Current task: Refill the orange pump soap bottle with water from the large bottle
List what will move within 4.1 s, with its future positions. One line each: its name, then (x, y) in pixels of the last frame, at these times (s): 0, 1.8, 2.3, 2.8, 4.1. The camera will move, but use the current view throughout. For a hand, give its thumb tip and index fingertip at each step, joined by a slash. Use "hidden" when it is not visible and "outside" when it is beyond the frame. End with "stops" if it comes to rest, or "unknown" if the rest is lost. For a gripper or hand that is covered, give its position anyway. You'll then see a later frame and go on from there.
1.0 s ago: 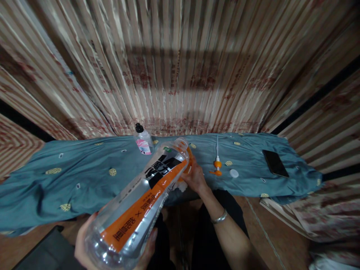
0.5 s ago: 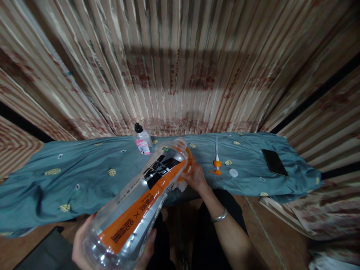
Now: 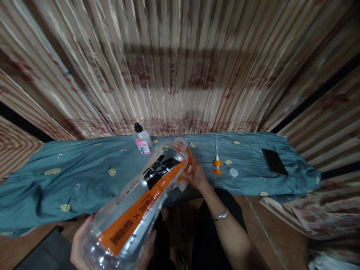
left hand: (146, 225)/(85, 222) (143, 222)/(77, 217) (152, 221)/(86, 214) (150, 220)/(88, 220) (149, 218)/(88, 215)

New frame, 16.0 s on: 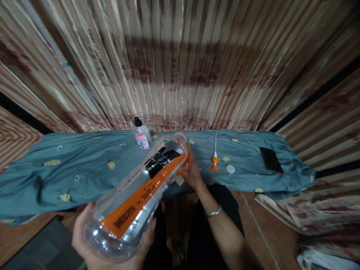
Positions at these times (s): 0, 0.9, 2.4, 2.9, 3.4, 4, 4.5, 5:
left hand: (145, 213)/(86, 206) (150, 212)/(90, 208) (147, 212)/(91, 206) (146, 215)/(87, 209) (145, 214)/(87, 207) (150, 210)/(93, 205) (146, 215)/(79, 212) (148, 214)/(91, 206)

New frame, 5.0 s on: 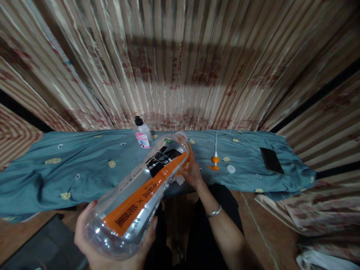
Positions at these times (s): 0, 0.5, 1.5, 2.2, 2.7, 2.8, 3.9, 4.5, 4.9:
left hand: (149, 212)/(92, 205) (146, 216)/(89, 205) (144, 213)/(89, 208) (151, 207)/(94, 203) (151, 209)/(93, 205) (150, 209)/(94, 206) (152, 209)/(95, 200) (150, 208)/(97, 201) (151, 209)/(98, 199)

